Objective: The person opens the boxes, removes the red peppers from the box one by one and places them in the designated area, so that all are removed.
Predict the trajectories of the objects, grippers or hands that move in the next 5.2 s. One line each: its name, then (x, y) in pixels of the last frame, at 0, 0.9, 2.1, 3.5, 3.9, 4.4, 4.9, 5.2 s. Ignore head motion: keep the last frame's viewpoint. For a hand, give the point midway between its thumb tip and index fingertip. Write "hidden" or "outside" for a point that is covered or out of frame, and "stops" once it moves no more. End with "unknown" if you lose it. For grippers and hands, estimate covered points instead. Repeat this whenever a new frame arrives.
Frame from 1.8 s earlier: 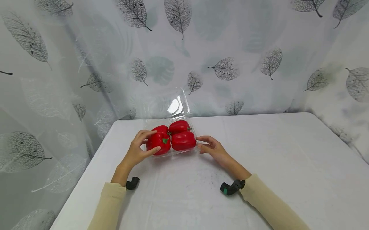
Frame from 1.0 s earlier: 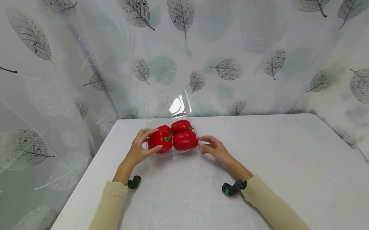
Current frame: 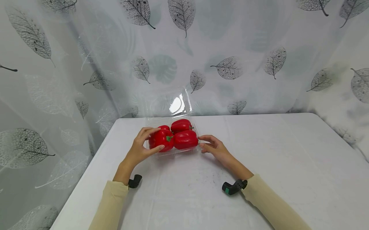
red bell pepper: (163, 141) (164, 140) (170, 143) (182, 148) (185, 151) (187, 153) (192, 159) (193, 160)
left hand: (163, 139) (164, 139) (172, 143) (184, 150) (187, 152) (190, 155) (196, 160) (198, 162)

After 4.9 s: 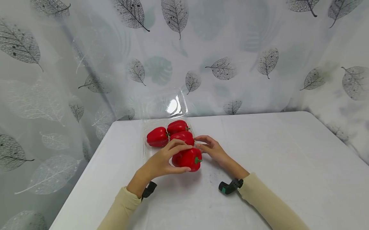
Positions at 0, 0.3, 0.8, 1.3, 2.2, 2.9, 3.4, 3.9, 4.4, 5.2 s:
red bell pepper: (187, 159) (188, 161) (191, 165) stops
left hand: (191, 160) (194, 162) (197, 165) (198, 167) (197, 167) (196, 165) (197, 164) (196, 164) (195, 163) (193, 160)

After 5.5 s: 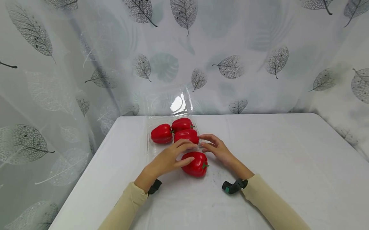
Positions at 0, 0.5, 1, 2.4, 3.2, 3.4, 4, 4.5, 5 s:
left hand: (196, 155) (192, 150) (190, 148) (190, 143) (188, 141) stops

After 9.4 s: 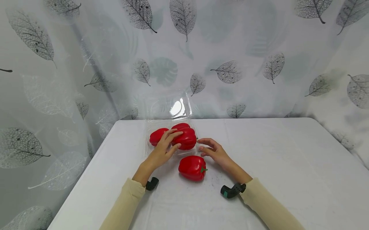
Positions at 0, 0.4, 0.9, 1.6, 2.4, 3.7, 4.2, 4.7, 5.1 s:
red bell pepper: (184, 139) (184, 139) (182, 140) (180, 143) (178, 147) (175, 156) (174, 158) (171, 160) (170, 161)
left hand: (183, 140) (183, 141) (181, 143) (178, 145) (176, 149) (171, 159) (170, 162) (168, 164) (167, 165)

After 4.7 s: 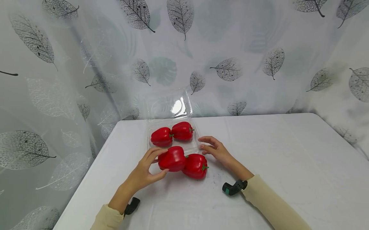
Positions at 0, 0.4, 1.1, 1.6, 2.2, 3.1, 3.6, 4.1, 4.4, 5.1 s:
red bell pepper: (172, 158) (171, 160) (170, 162) (169, 164) (168, 169) (167, 171) stops
left hand: (169, 162) (168, 163) (168, 165) (168, 166) (168, 171) (166, 172) (166, 172) (166, 172) (166, 170) (163, 165)

